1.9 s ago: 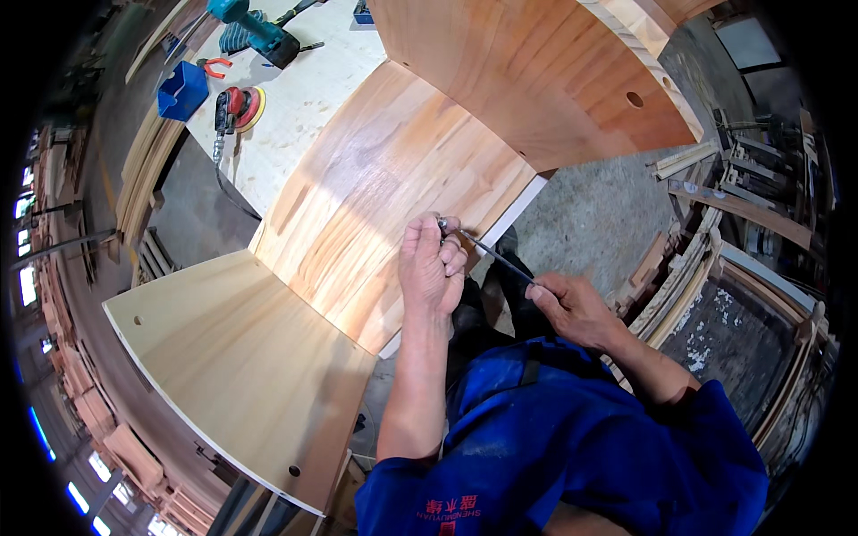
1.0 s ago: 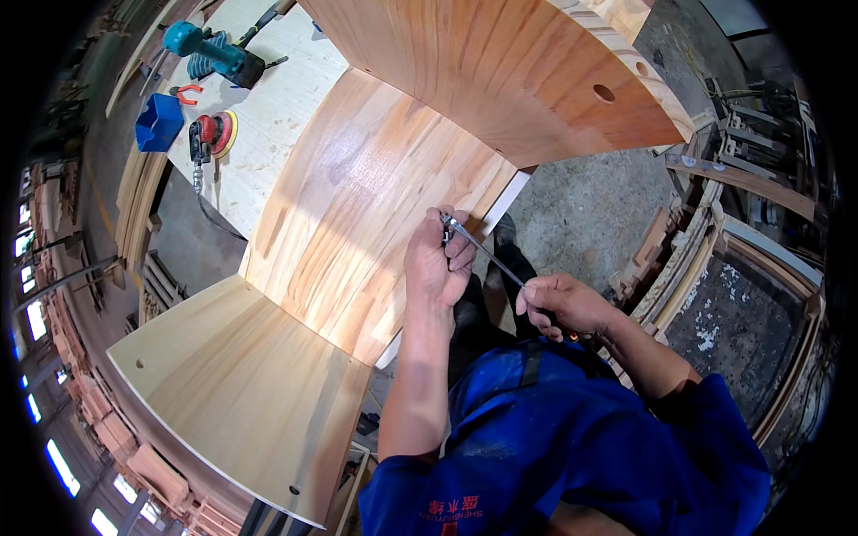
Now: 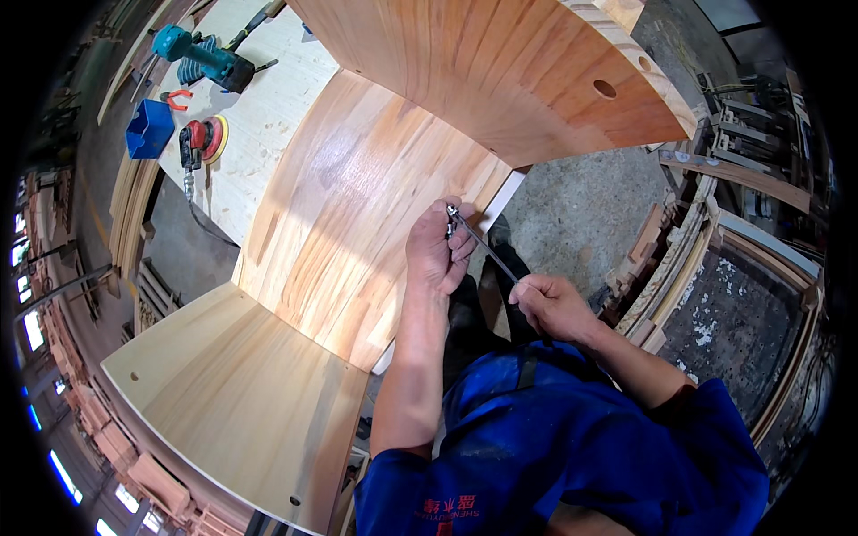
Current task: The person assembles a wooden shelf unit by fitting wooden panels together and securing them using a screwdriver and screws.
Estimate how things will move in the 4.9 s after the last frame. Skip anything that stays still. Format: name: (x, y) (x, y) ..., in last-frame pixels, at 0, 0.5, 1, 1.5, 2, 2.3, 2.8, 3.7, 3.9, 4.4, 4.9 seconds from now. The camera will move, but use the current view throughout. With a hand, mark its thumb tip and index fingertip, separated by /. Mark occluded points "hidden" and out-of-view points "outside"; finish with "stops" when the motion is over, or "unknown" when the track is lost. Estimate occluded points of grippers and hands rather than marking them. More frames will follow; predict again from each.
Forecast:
screwdriver with black and orange handle: (507, 271) (493, 245) (471, 230) (464, 222) (469, 216) (466, 221) (452, 217) (453, 217) (455, 215) (461, 210) (461, 206)
silver cam lock nut: (452, 210) (489, 162) (498, 158) (494, 154) stops
left hand: (436, 202)/(455, 202) (483, 156)/(497, 168) (491, 147)/(494, 166) (487, 148)/(489, 169) (490, 148)/(491, 165) (463, 155)/(465, 165) (400, 279)/(415, 293) (424, 267)/(426, 270) (427, 271)/(418, 268) (426, 264)/(438, 278) (425, 265)/(418, 266)
right hand: (519, 291)/(515, 307) (489, 256)/(478, 263) (454, 237)/(453, 248) (445, 230)/(445, 246) (455, 231)/(454, 244) (454, 228)/(451, 236) (440, 218)/(436, 226) (444, 215)/(438, 219) (444, 215)/(435, 216) (443, 202)/(433, 216) (435, 203)/(426, 215)

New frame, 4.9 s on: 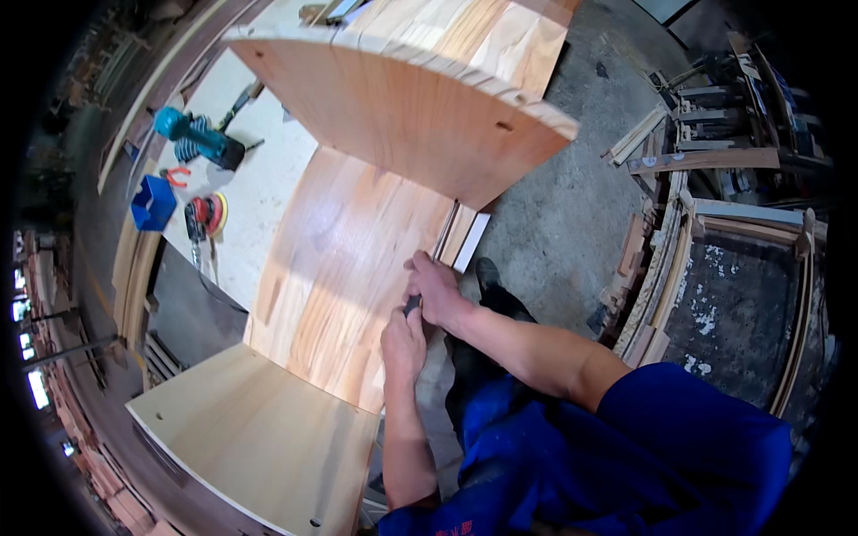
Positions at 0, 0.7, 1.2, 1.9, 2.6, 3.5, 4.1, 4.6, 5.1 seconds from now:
screwdriver with black and orange handle: (437, 253) (554, 266) (664, 160) (628, 69) (610, 21) (612, 38) (592, 36) (536, 41) (532, 34)
handful of metal cam lock nuts: hidden hidden (638, 167) hidden hidden (612, 50) hidden hidden hidden
silver cam lock nut: hidden hidden hidden hidden (603, 34) (595, 36) (574, 44) (523, 50) hidden
left hand: (413, 309)/(408, 312) (509, 273)/(514, 280) (638, 142)/(634, 141) (636, 74)/(632, 74) (606, 28)/(609, 32) (596, 38)/(589, 33) (576, 44)/(570, 43) (541, 56)/(532, 54) (519, 45)/(517, 44)
right hand: (415, 254)/(409, 266) (566, 278)/(564, 288) (672, 176)/(663, 180) (639, 82)/(626, 77) (614, 27)/(605, 25) (622, 36)/(617, 38) (603, 32)/(595, 35) (549, 26)/(540, 36) (520, 2)/(508, 16)

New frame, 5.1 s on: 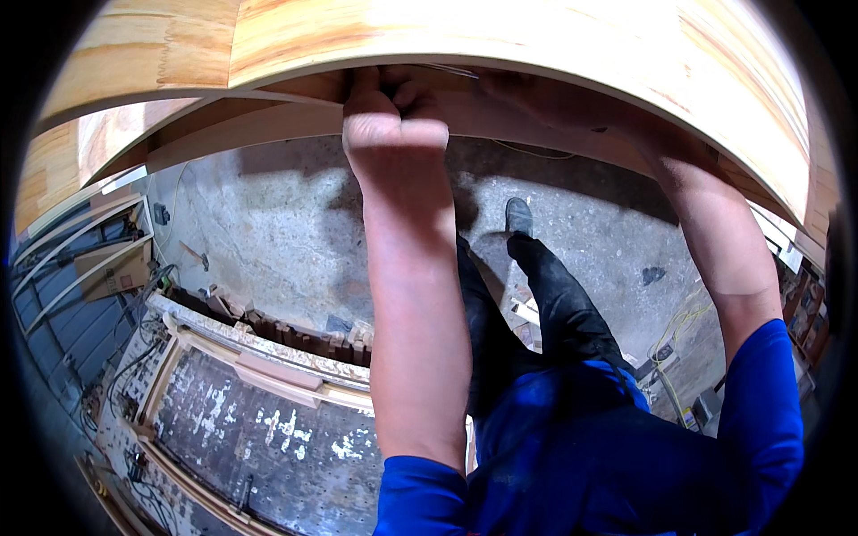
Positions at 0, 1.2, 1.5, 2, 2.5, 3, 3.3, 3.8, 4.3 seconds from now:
screwdriver with black and orange handle: (469, 74) (487, 74) hidden hidden hidden hidden hidden hidden (580, 228)
handful of metal cam lock nuts: hidden hidden hidden hidden (332, 121) (333, 117) (342, 115) (335, 142) hidden
left hand: (362, 54)/(359, 51) (381, 56)/(390, 64) (378, 48)/(388, 54) (381, 55)/(390, 56) (350, 98)/(353, 99) (349, 105)/(354, 106) (353, 106)/(358, 97) (340, 124)/(339, 114) (462, 175)/(465, 174)
right hand: (530, 4)/(507, 15) (511, 71)/(496, 15) (543, 96)/(527, 32) (580, 98)/(537, 69) (559, 91)/(540, 36) (517, 94)/(504, 52) (516, 95)/(505, 61) (533, 103)/(524, 83) (606, 257)/(583, 247)

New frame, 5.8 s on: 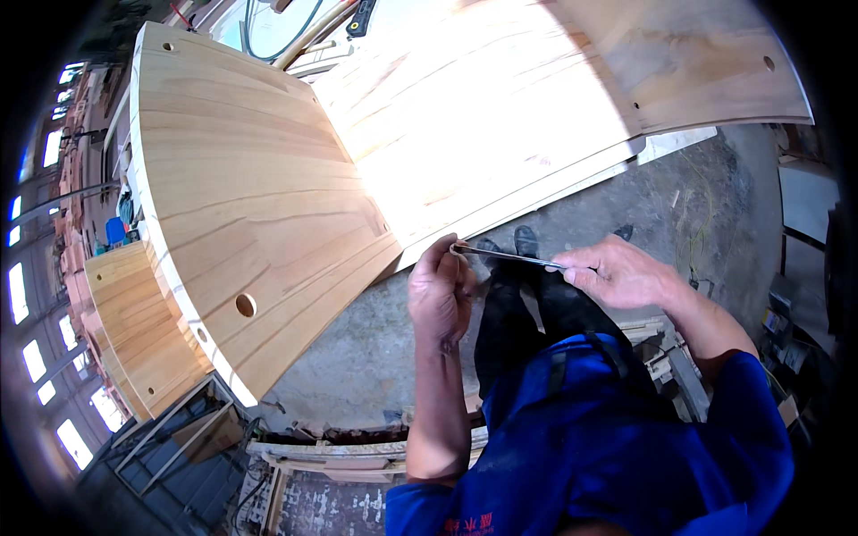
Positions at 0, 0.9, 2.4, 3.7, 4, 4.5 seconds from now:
screwdriver with black and orange handle: (544, 263) (535, 218) (459, 211) (450, 207) stops
handful of metal cam lock nuts: hidden (434, 250) (414, 263) (399, 286) (396, 283) hidden
silver cam lock nut: (456, 247) (458, 225) (386, 232) stops
left hand: (454, 253)/(453, 237) (451, 236)/(452, 217) (384, 241)/(388, 227) (404, 261)/(395, 259) (399, 252)/(389, 255) (435, 230)/(452, 239)
right hand: (573, 277)/(555, 269) (568, 220)/(555, 226) (495, 203)/(485, 206) (478, 200)/(468, 194) (471, 204)/(476, 207) (469, 207)/(471, 203)

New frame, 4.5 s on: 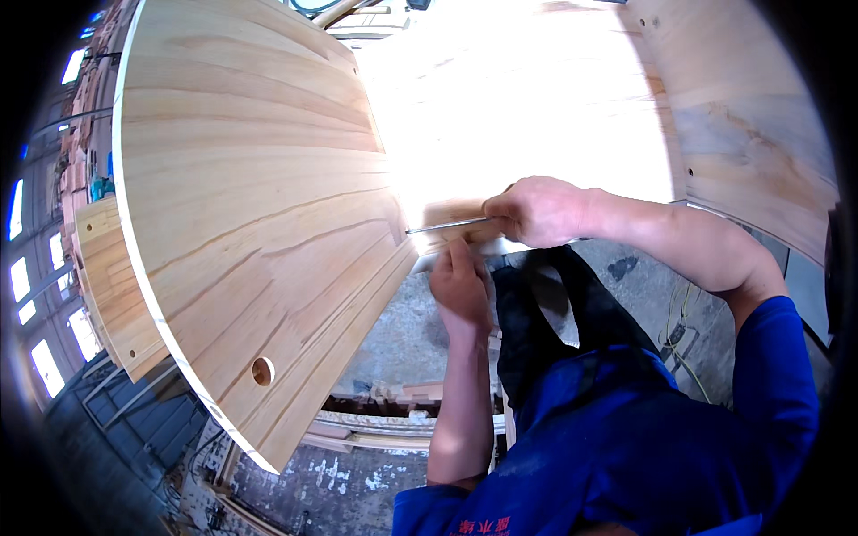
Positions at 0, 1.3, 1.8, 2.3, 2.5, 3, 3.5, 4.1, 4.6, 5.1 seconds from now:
screwdriver with black and orange handle: (481, 220) (564, 231) (608, 244) (651, 261) (652, 269) (647, 273) (652, 278) (646, 288) (651, 284) (647, 265)
handful of metal cam lock nuts: hidden hidden hidden (605, 203) (617, 202) (622, 203) (621, 192) hidden hidden (637, 190)
silver cam lock nut: hidden hidden hidden (615, 179) (632, 176) (638, 182) (633, 177) (647, 198) (656, 194) (652, 187)
left hand: (457, 242)/(472, 255) (478, 223)/(480, 220) (542, 210)/(547, 210) (610, 164)/(617, 168) (628, 167)/(634, 164) (632, 171)/(639, 172) (629, 159)/(639, 179) (650, 176)/(650, 199) (662, 173)/(659, 195) (654, 172)/(657, 189)
right hand: (498, 226)/(500, 220) (583, 242)/(591, 247) (624, 271)/(619, 274) (663, 286)/(652, 287) (659, 297)/(649, 297) (651, 299)/(642, 299) (657, 303)/(650, 304) (652, 313)/(638, 327) (653, 305)/(640, 321) (644, 285)/(630, 294)

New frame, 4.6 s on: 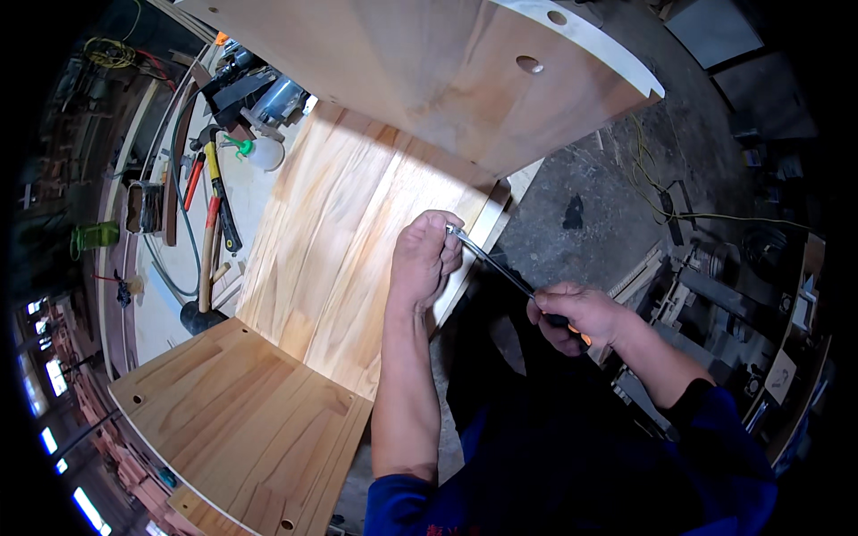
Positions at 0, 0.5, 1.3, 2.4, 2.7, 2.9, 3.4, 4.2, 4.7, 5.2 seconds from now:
screwdriver with black and orange handle: (523, 287) (515, 268) (464, 249) (449, 238) (441, 236) (440, 237) (441, 245) (442, 248) (441, 240) (452, 250)
silver cam lock nut: (452, 230) (462, 211) hidden hidden (475, 171) (475, 171) (478, 167) (481, 165) (479, 166) hidden
left hand: (438, 214)/(458, 225) (452, 199)/(469, 204) (466, 172)/(467, 172) (469, 162)/(468, 169) (424, 183)/(418, 200) (394, 262)/(390, 286) (401, 280)/(422, 303) (423, 282)/(431, 294) (416, 270)/(426, 295) (452, 282)/(451, 286)
right hand: (539, 299)/(539, 321) (525, 286)/(522, 302) (457, 263)/(457, 276) (430, 252)/(430, 267) (420, 245)/(419, 259) (418, 242)/(421, 257) (457, 232)/(469, 249) (506, 176)/(499, 159) (504, 177)/(496, 160) (516, 151)/(508, 148)

